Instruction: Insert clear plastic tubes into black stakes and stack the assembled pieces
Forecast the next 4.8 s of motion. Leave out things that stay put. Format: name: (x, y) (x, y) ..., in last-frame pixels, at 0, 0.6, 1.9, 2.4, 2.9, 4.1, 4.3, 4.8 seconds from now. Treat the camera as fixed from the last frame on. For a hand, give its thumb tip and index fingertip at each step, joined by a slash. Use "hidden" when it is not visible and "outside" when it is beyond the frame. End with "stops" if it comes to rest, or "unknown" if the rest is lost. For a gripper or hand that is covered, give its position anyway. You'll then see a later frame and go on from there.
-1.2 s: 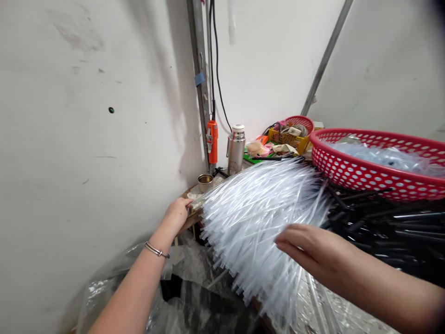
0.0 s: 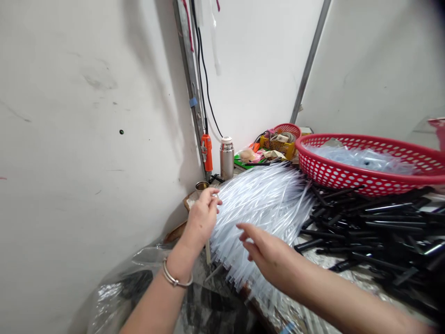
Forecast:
beige tying string: (208, 243) (229, 206) hidden outside hidden hidden hidden hidden
left hand: (215, 200)/(218, 193) (239, 228)/(237, 218) (243, 212)/(235, 199) outside unknown
right hand: (246, 241)/(235, 232) (232, 218)/(237, 221) unknown

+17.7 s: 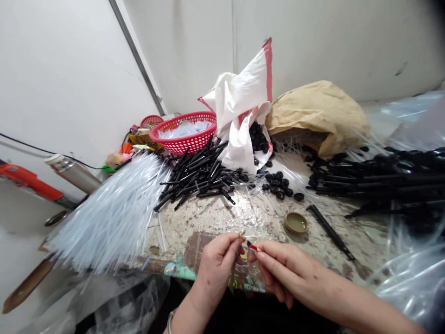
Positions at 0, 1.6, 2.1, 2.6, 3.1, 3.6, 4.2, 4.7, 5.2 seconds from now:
beige tying string: (241, 238) (233, 258) (222, 268) (233, 266) (234, 263) (226, 254) (225, 259) (227, 261) (231, 269)
small red cutter: (252, 248) (248, 251) (241, 268) (246, 260) (249, 258) (240, 258) (232, 265) (232, 262) (237, 275)
left hand: (242, 242)/(246, 246) (223, 263)/(232, 261) (218, 268)/(227, 263) (235, 272)/(240, 291) (232, 269)/(237, 267) (221, 264)/(225, 259) (217, 270)/(222, 257) (220, 276)/(226, 261) (224, 278)/(232, 275)
right hand: (255, 253)/(267, 278) (261, 262)/(265, 279) (244, 278)/(245, 295) (236, 267)/(239, 276) (239, 266)/(243, 271) (244, 263)/(241, 274) (234, 270)/(231, 291) (234, 264)/(232, 287) (241, 282)/(241, 304)

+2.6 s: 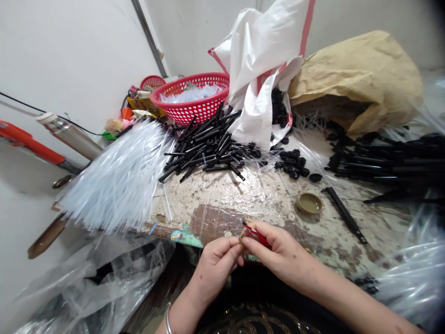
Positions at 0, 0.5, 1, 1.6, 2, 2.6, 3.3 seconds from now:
beige tying string: (241, 239) (241, 237) (233, 228) (233, 233) (235, 235) (239, 242) (236, 249)
small red cutter: (257, 236) (259, 234) (250, 233) (241, 239) (242, 237) (248, 249) (243, 251)
left hand: (242, 245)/(246, 262) (239, 242)/(244, 240) (228, 237)/(232, 233) (224, 242)/(231, 231) (227, 247)/(235, 235) (232, 250)/(241, 248) (230, 256)/(240, 254)
right hand: (246, 241)/(247, 249) (248, 240)/(251, 245) (256, 239)/(250, 248) (244, 245)/(239, 263) (246, 239)/(241, 260) (253, 258)/(250, 277) (247, 257)/(247, 279)

